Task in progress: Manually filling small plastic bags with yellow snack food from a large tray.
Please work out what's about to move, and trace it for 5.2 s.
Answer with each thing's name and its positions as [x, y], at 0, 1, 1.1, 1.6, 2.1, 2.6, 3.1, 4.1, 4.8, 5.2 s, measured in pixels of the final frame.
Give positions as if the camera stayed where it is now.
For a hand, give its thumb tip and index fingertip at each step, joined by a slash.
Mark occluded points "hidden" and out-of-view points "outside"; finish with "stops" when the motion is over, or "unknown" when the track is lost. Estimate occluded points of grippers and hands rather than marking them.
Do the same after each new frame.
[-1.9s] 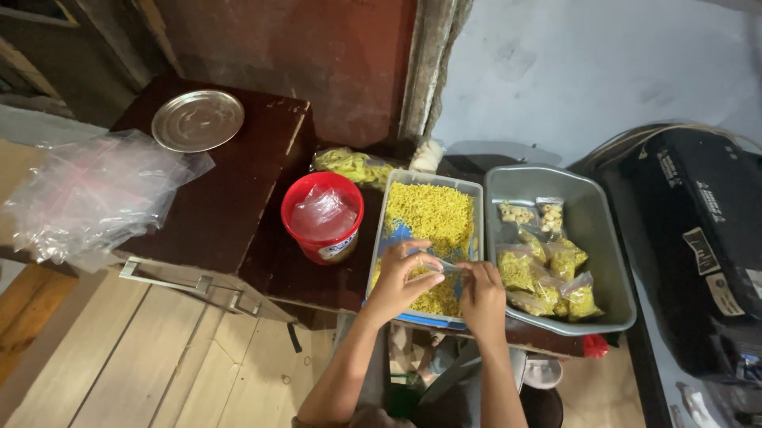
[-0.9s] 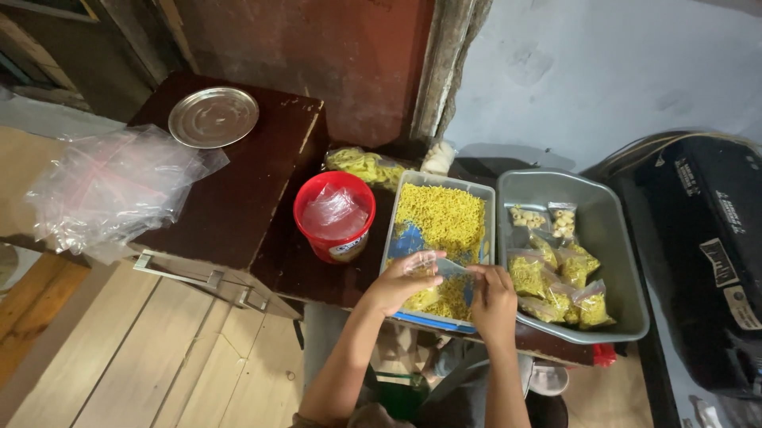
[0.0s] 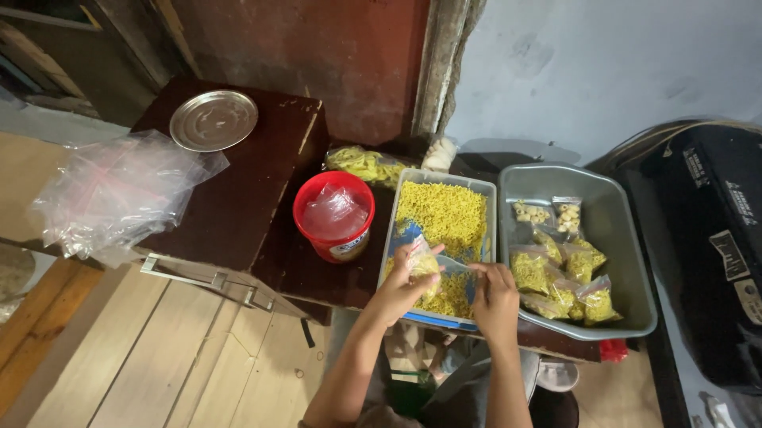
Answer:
small clear bag of yellow snacks: [421, 266] [379, 271] [377, 270] [416, 278] [425, 281] [430, 278] [425, 279] [422, 276] [438, 281] [437, 280]
clear plastic spoon: [456, 266] [430, 285] [434, 282] [466, 261] [451, 256] [442, 259] [452, 251] hidden hidden hidden
left hand: [436, 277]/[425, 251] [404, 275]/[401, 264] [402, 267]/[399, 260] [440, 281]/[430, 279] [441, 294]/[439, 286] [431, 289]/[437, 281] [440, 287]/[441, 273] [431, 271]/[441, 261] [433, 269]/[432, 270] [431, 266]/[430, 269]
right hand: [486, 273]/[469, 267] [443, 287]/[434, 284] [453, 284]/[441, 282] [502, 268]/[485, 262] [494, 254]/[474, 252] [484, 247]/[461, 252] [503, 252]/[482, 250] [442, 284]/[436, 277] [454, 265]/[443, 265] [454, 269]/[449, 271]

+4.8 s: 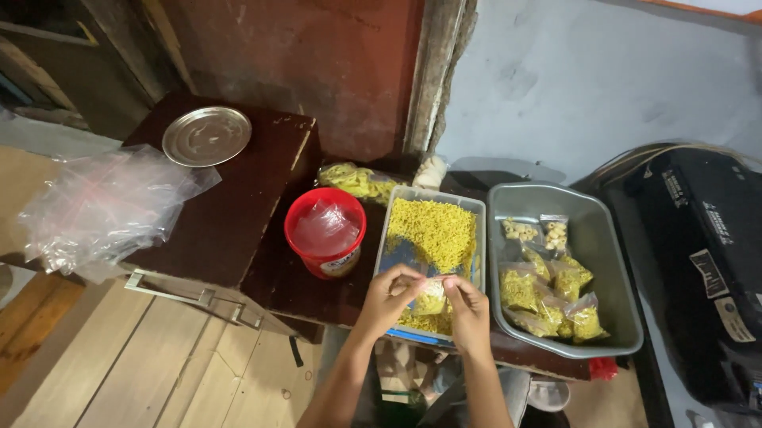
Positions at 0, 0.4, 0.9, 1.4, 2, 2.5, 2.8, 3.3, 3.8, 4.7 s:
small clear bag of yellow snacks: [430, 297] [429, 296] [429, 296] [426, 299] [426, 301] [425, 302] [484, 287] [551, 300] [557, 301] [557, 301]
left hand: [424, 285]/[424, 286] [423, 282]/[422, 285] [424, 281]/[426, 283] [428, 284]/[430, 284] [434, 288]/[432, 286] [429, 287]/[429, 288] [429, 287]/[426, 276] [424, 285]/[427, 274] [384, 278]/[384, 267] [319, 207]/[320, 207]
right hand: [445, 281]/[435, 281] [446, 285]/[441, 287] [443, 286]/[435, 283] [434, 286]/[429, 283] [440, 289]/[429, 287] [436, 291]/[431, 283] [510, 289]/[505, 294] [538, 281]/[544, 272] [430, 297]/[439, 292] [430, 294]/[427, 295]

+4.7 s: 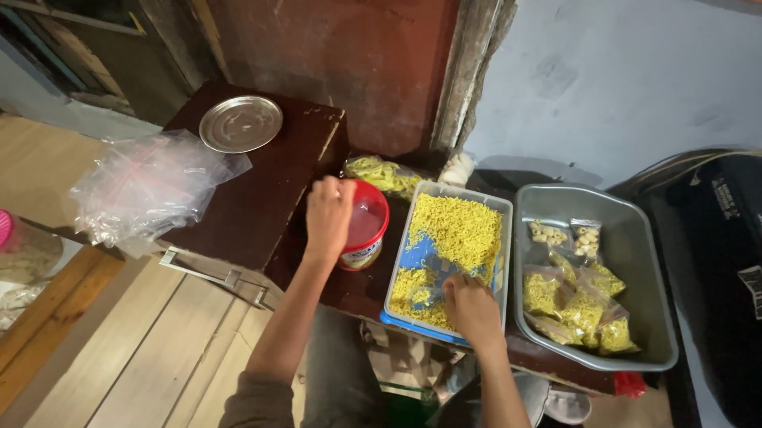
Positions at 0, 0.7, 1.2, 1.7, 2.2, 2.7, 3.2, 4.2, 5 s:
small clear zip bag: hidden hidden hidden [363, 219] [361, 204] [380, 231] [430, 272] [452, 275] [450, 296]
left hand: [345, 198]/[346, 198] [373, 230]/[377, 222] [364, 228]/[371, 228] [349, 218]/[350, 210] [344, 199]/[344, 194] [372, 226]/[362, 225] [425, 252]/[421, 253] [456, 294]/[454, 243] [461, 314]/[469, 275]
right hand: [450, 292]/[447, 292] [449, 294]/[445, 293] [448, 294]/[444, 294] [450, 295]/[445, 295] [448, 296]/[445, 296] [452, 295]/[443, 286] [461, 286]/[442, 283] [468, 271]/[456, 281] [464, 274]/[453, 281]

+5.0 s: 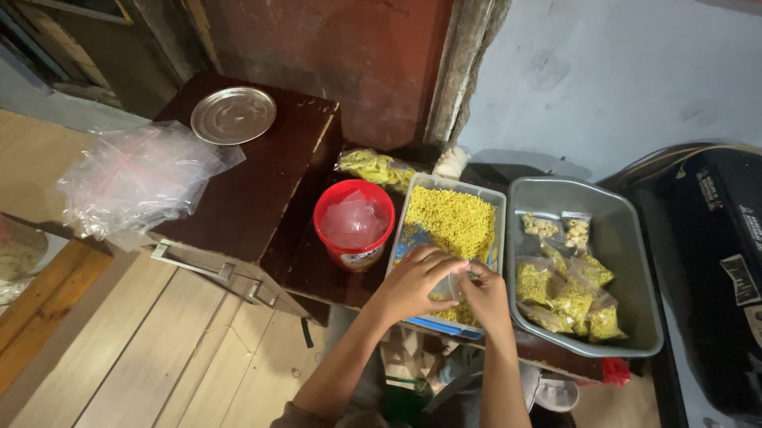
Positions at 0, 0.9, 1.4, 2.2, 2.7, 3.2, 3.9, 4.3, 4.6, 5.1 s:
small clear zip bag: [445, 284] [361, 253] [371, 258] [456, 282] [397, 257] [361, 267] [441, 274] [430, 273] [402, 254] [371, 249]
clear plastic spoon: hidden [433, 282] [437, 285] [452, 276] [461, 270] [426, 284] [485, 265] [462, 254] [447, 266] [436, 282]
left hand: [456, 301]/[465, 263] [375, 264]/[364, 226] [380, 267]/[387, 240] [470, 291]/[460, 260] [422, 263]/[413, 241] [347, 247]/[358, 231] [456, 281]/[449, 265] [449, 276]/[439, 263] [424, 257]/[414, 237] [396, 248]/[387, 225]
right hand: [459, 263]/[448, 269] [440, 288]/[432, 286] [453, 287]/[443, 284] [461, 279]/[453, 276] [488, 271]/[485, 273] [442, 291]/[435, 290] [514, 270]/[506, 264] [492, 262]/[489, 256] [472, 269]/[468, 268] [451, 286]/[442, 285]

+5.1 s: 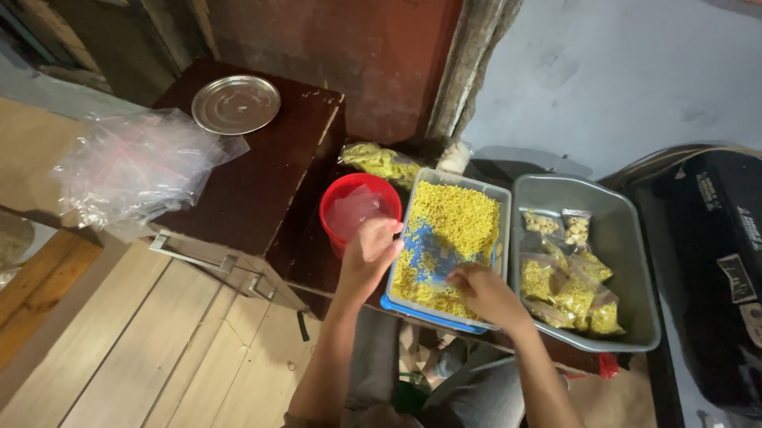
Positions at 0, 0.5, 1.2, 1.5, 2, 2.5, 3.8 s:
small clear zip bag: [380, 244] [447, 265] [399, 244] [375, 248] [422, 259] [436, 267] [386, 254]
clear plastic spoon: [441, 278] [490, 260] [445, 259] [424, 282] [459, 269] [473, 264] [429, 291]
left hand: [405, 244]/[397, 220] [457, 270]/[449, 257] [424, 244]/[415, 226] [390, 235]/[383, 214] [445, 261]/[436, 250] [448, 272]/[441, 262] [406, 254]/[404, 245]
right hand: [457, 282]/[447, 281] [525, 268]/[511, 259] [473, 265]/[461, 259] [440, 285]/[427, 281] [485, 270]/[477, 264] [507, 268]/[494, 258] [443, 296]/[454, 310]

